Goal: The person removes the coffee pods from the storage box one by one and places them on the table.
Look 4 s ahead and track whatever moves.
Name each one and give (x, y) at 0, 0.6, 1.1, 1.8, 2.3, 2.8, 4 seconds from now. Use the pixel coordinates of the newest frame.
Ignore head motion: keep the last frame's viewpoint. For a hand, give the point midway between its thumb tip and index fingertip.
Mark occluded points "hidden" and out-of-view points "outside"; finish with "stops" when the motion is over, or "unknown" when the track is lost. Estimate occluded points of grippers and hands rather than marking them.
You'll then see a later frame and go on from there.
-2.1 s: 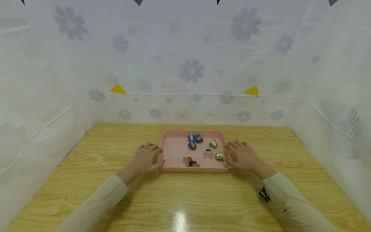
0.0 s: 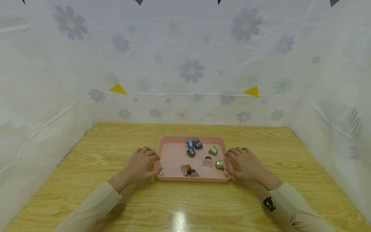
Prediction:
green coffee pod: (220, 165) (220, 165) (220, 165) (220, 165) (219, 164) (219, 164) (224, 155)
left hand: (162, 165) (161, 158) (162, 154) (163, 151) stops
right hand: (227, 162) (226, 158) (221, 160) (221, 164) (222, 166) (222, 166) (222, 155)

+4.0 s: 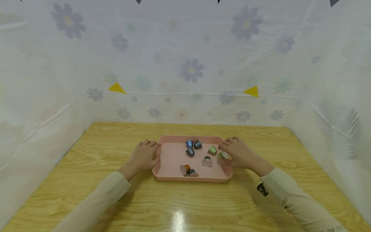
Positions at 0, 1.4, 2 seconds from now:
green coffee pod: (223, 155) (238, 146) (237, 148)
right hand: (222, 155) (236, 146) (237, 148)

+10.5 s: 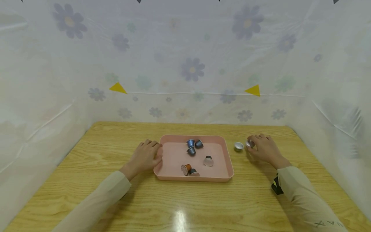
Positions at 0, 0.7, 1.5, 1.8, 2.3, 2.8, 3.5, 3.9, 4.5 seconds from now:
right hand: (250, 144) (251, 146) (250, 144) (247, 142) (240, 143) (230, 146) (220, 154) (216, 156) (213, 160)

